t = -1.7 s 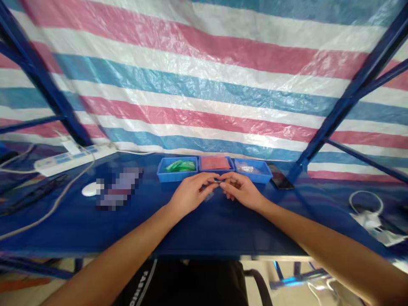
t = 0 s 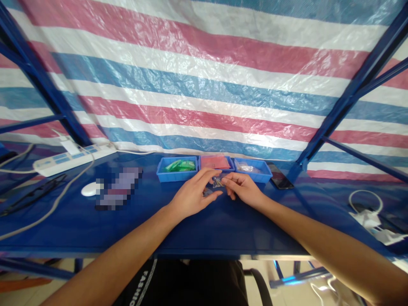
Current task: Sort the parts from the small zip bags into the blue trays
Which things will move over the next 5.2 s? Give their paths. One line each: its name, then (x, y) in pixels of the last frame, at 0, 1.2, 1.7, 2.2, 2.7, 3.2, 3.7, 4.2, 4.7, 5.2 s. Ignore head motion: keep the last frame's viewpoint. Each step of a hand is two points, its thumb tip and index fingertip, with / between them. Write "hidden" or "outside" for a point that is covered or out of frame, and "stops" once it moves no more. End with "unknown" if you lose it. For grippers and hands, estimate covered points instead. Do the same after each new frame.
small clear zip bag of parts: (208, 193) (208, 193) (209, 195) (209, 197) (209, 195) (215, 192) (217, 188) (217, 190) (217, 189) (220, 187)
left hand: (220, 193)/(223, 174) (217, 185)/(218, 182) (221, 201)/(225, 197) (215, 199)/(223, 195) (208, 192)/(221, 192) (211, 186)/(221, 188) (217, 187)/(223, 180) (215, 184)/(220, 176) (216, 185)/(220, 177) (216, 191)/(226, 182)
right hand: (224, 180)/(225, 187) (221, 185)/(219, 189) (248, 159)/(239, 160) (240, 163)/(233, 170) (238, 164)/(229, 173) (219, 193)/(216, 190) (220, 190)/(219, 191) (221, 188)/(219, 187) (220, 188)/(219, 187) (226, 179)/(225, 182)

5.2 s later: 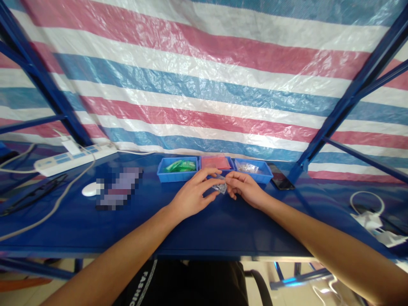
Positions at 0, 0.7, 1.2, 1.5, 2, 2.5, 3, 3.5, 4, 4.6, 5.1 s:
right hand: (226, 180)/(226, 183) (224, 183)/(221, 186) (222, 184)/(223, 189) (220, 188)/(219, 186) (222, 187)/(225, 190) (223, 187)/(226, 193) (224, 182)/(221, 190) (221, 190)/(224, 193) (222, 190)/(223, 191) (220, 192)/(220, 191) (220, 191)/(222, 194)

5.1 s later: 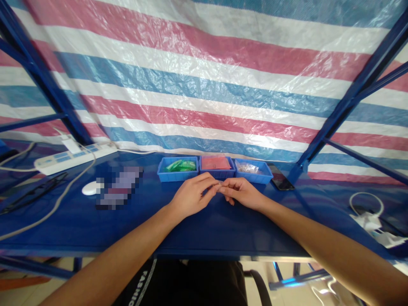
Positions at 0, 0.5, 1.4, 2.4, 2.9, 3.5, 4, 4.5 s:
blue plastic tray: (253, 172) (253, 172) (253, 172) (253, 172) (253, 172) (250, 172) (261, 183) (226, 181)
pile of clear zip bags: (249, 167) (249, 167) (249, 167) hidden hidden (248, 169) (257, 182) (215, 190)
left hand: (218, 188)/(222, 187) (220, 193)/(225, 173) (218, 187)/(223, 178) (219, 197)/(223, 192) (219, 196)/(223, 192) (218, 198)/(221, 191) (224, 212)/(222, 174) (225, 217)/(224, 172)
right hand: (221, 191)/(222, 194) (224, 183)/(225, 189) (221, 190)/(219, 187) (243, 162)/(238, 167) (253, 158)/(241, 167) (255, 182)/(252, 157) (270, 192)/(258, 160) (228, 183)/(228, 143)

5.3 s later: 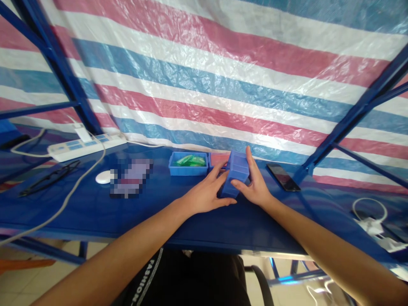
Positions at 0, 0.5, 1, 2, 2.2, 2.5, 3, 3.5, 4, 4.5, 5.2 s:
blue plastic tray: (237, 174) (235, 175) (241, 173) (254, 168) (264, 164) (273, 161) (266, 161) (267, 159) (261, 161) (260, 168) (264, 172)
pile of clear zip bags: (225, 189) (222, 191) (224, 195) (232, 192) (234, 191) (234, 190) (234, 190) (235, 190) (232, 189) (235, 192) (235, 194)
left hand: (237, 205)/(239, 168) (237, 205)/(240, 172) (237, 212)/(242, 181) (235, 203)/(240, 192) (235, 202)/(240, 192) (235, 202)/(241, 191) (234, 202)/(241, 190) (234, 202)/(241, 190) (235, 204)/(239, 187) (238, 211)/(246, 192) (240, 213)/(248, 191)

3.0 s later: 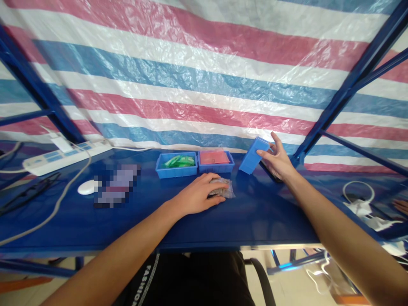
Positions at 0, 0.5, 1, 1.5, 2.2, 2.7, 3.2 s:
blue plastic tray: (254, 156) (256, 154) (250, 155) (251, 162) (254, 166) (247, 164) (246, 164)
left hand: (224, 200)/(230, 188) (224, 200)/(231, 188) (225, 202)/(228, 184) (228, 209)/(235, 189) (230, 211)/(237, 187) (226, 201)/(227, 191) (225, 201)/(225, 191)
right hand: (259, 153)/(272, 132) (259, 158)/(276, 131) (255, 166)/(264, 142) (254, 175)/(257, 155) (258, 175)/(257, 157) (240, 169)/(236, 161) (238, 162)/(235, 158)

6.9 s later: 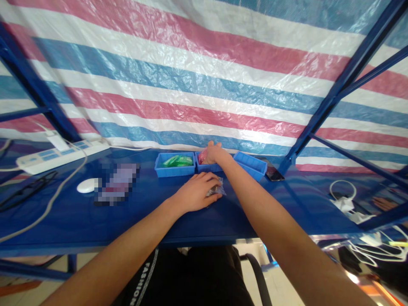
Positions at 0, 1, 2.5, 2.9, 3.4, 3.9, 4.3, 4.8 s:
bunch of red zip bags: hidden (203, 156) (221, 141) (230, 185) (230, 188) stops
left hand: (220, 197)/(223, 187) (212, 176)/(209, 177) (211, 177)/(206, 179) (210, 177)/(206, 180) (211, 177)/(208, 179) stops

